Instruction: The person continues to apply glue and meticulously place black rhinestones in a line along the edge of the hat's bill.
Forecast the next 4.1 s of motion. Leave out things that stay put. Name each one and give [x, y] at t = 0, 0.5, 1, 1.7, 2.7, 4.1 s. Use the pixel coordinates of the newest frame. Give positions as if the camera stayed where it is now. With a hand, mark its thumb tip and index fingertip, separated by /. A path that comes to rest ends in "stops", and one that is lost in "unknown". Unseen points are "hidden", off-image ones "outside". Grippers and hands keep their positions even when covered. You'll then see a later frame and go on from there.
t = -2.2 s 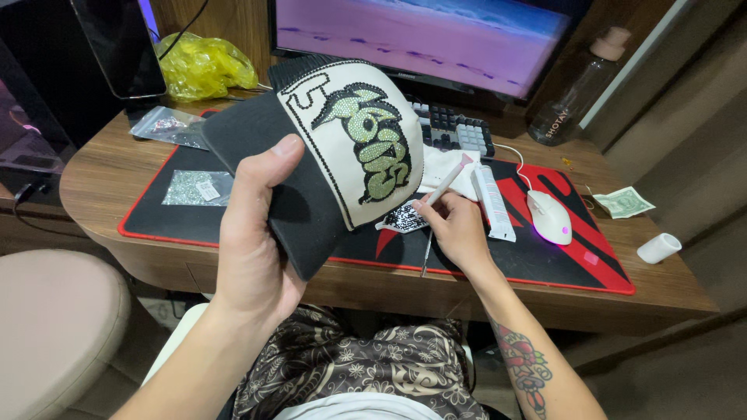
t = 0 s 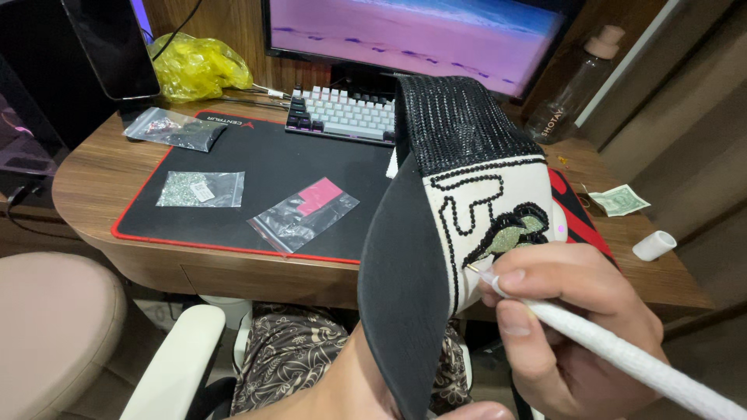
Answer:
white rhinestone picker pen: [619, 350] [615, 350] [613, 357] [616, 357] [612, 357] [557, 370]
right hand: [512, 300]/[513, 281] [507, 299]/[507, 278] [503, 298]/[502, 281] [500, 296]/[495, 281] [496, 296]/[493, 279] [490, 300]/[465, 290]

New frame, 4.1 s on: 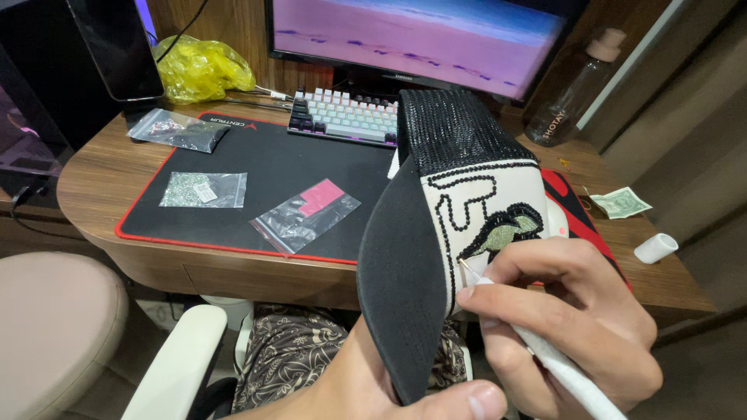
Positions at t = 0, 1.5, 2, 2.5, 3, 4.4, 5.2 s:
black and white rhinestone cap: [446, 222] [446, 221] [445, 221] [424, 212] [421, 212] [433, 228] [436, 227]
white rhinestone picker pen: [558, 364] [570, 355] [615, 349] [612, 326] [596, 343] [596, 339] [591, 329]
left hand: [495, 389]/[505, 247] [493, 388]/[497, 243] [492, 383]/[518, 256] [466, 340]/[486, 248] [463, 339]/[489, 301] [457, 326]/[483, 358] [458, 328]/[490, 351]
right hand: [491, 296]/[467, 286] [491, 296]/[469, 286] [509, 297]/[504, 282] [551, 348]/[533, 320] [522, 362]/[525, 345] [523, 358]/[535, 353] [522, 350]/[526, 337]

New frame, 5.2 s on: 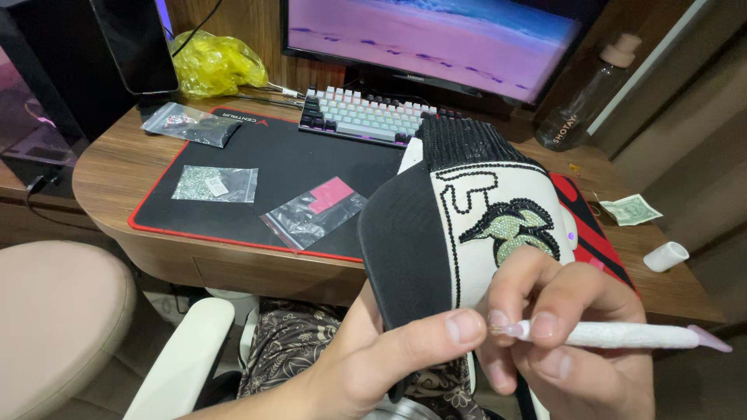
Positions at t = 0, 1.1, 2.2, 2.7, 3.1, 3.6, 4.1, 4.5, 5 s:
black and white rhinestone cap: [455, 228] [315, 151] [310, 153] [322, 160] [324, 161] [370, 173] [426, 206] [427, 212] [427, 213]
white rhinestone picker pen: [613, 335] [604, 183] [446, 182] [445, 181] [461, 176] [559, 165] [593, 266] [586, 272] [586, 274]
left hand: [477, 329]/[507, 353] [312, 189]/[344, 142] [304, 170]/[345, 133] [314, 174]/[345, 131] [319, 177]/[354, 140] [390, 224]/[395, 180] [469, 343]/[472, 251] [471, 356]/[465, 259] [469, 357]/[461, 258]
right hand: [540, 354]/[545, 340] [522, 190]/[526, 181] [421, 199]/[419, 198] [421, 202]/[420, 200] [434, 193]/[431, 195] [512, 183]/[503, 191] [498, 251]/[501, 245] [490, 254]/[496, 249] [485, 253]/[489, 245]

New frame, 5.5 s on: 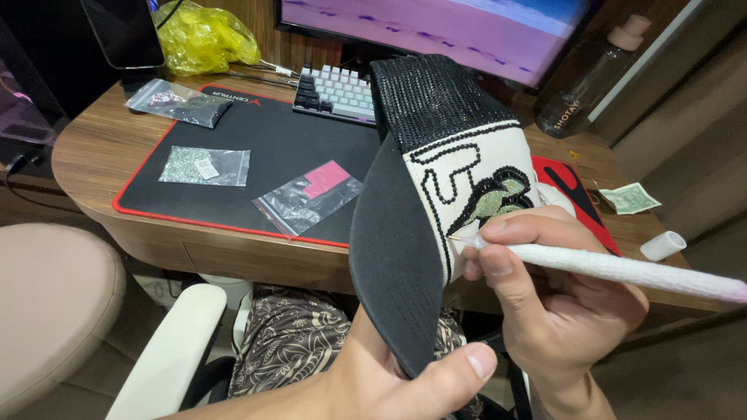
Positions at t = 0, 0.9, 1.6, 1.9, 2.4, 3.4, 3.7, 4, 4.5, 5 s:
black and white rhinestone cap: [434, 198] [381, 144] [309, 113] [313, 115] [314, 116] [322, 120] [323, 119] [332, 124] [413, 175] [417, 181]
white rhinestone picker pen: [607, 266] [619, 154] [453, 165] [452, 165] [454, 163] [438, 166] [446, 163] [522, 135] [607, 240] [595, 268]
left hand: [478, 354]/[471, 248] [398, 227]/[412, 178] [326, 161]/[318, 112] [330, 164]/[324, 116] [331, 163]/[324, 120] [340, 165]/[343, 127] [340, 168]/[347, 141] [350, 174]/[350, 126] [444, 271]/[462, 204] [462, 322]/[461, 223]
right hand: [491, 241]/[497, 233] [580, 145]/[569, 156] [423, 179]/[424, 182] [426, 177]/[426, 178] [423, 176]/[422, 176] [407, 185]/[408, 190] [414, 180]/[414, 182] [481, 148]/[478, 148] [498, 213]/[509, 208] [476, 233]/[483, 221]

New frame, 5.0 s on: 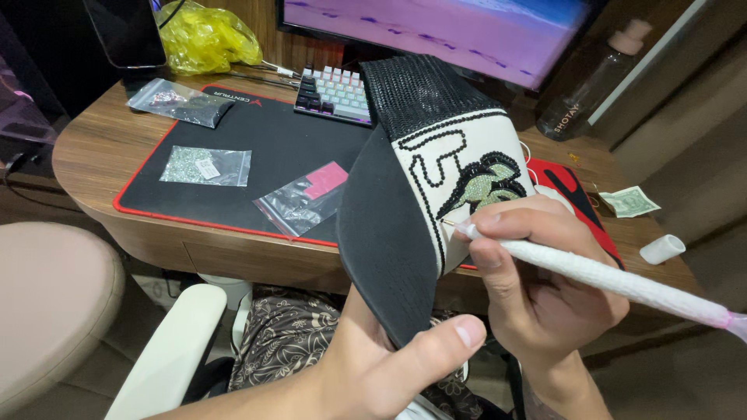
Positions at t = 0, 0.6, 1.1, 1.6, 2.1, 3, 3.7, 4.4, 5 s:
black and white rhinestone cap: [423, 187] [421, 187] [422, 188] [414, 162] [282, 92] [308, 111] [314, 112] [422, 173] [426, 188]
white rhinestone picker pen: [601, 275] [598, 277] [600, 273] [617, 224] [460, 162] [445, 168] [453, 165] [622, 249] [605, 286]
left hand: [468, 329]/[467, 229] [467, 328]/[464, 227] [467, 325]/[463, 226] [442, 272]/[450, 201] [314, 170]/[308, 140] [334, 178]/[337, 129] [342, 182]/[338, 130] [457, 286]/[475, 213] [468, 334]/[473, 234]
right hand: [482, 239]/[488, 227] [478, 234]/[480, 227] [474, 230]/[481, 225] [522, 201]/[529, 201] [423, 173]/[421, 175] [414, 186]/[414, 187] [423, 179]/[423, 181] [518, 222]/[526, 217] [495, 243]/[502, 235]

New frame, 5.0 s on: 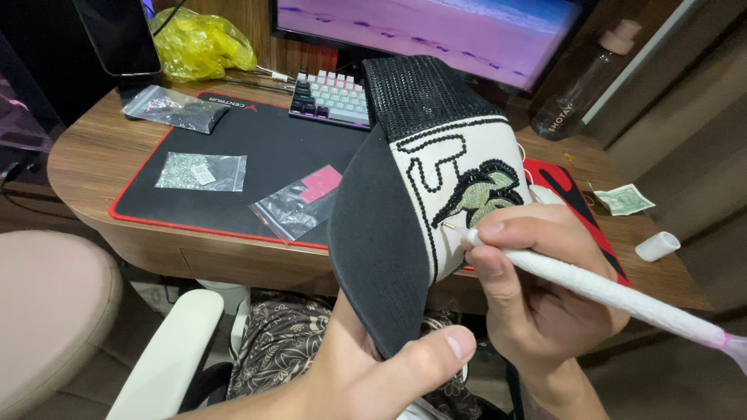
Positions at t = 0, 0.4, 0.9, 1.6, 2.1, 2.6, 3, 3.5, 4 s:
black and white rhinestone cap: [417, 192] [417, 193] [415, 195] [416, 185] [304, 112] [314, 126] [320, 128] [325, 130] [329, 132]
white rhinestone picker pen: [595, 287] [593, 290] [591, 292] [606, 251] [486, 154] [453, 167] [456, 165] [447, 168] [444, 168]
left hand: [460, 337]/[464, 237] [461, 339]/[456, 234] [459, 332]/[460, 238] [455, 309]/[464, 224] [320, 169]/[312, 121] [331, 176]/[325, 145] [336, 177]/[333, 131] [341, 180]/[341, 134] [346, 179]/[346, 142]
right hand: [487, 245]/[494, 238] [481, 245]/[487, 238] [474, 242]/[479, 237] [505, 225]/[513, 220] [442, 159]/[442, 162] [424, 181]/[422, 183] [425, 180]/[423, 182] [416, 186]/[414, 189] [415, 189]/[414, 192]

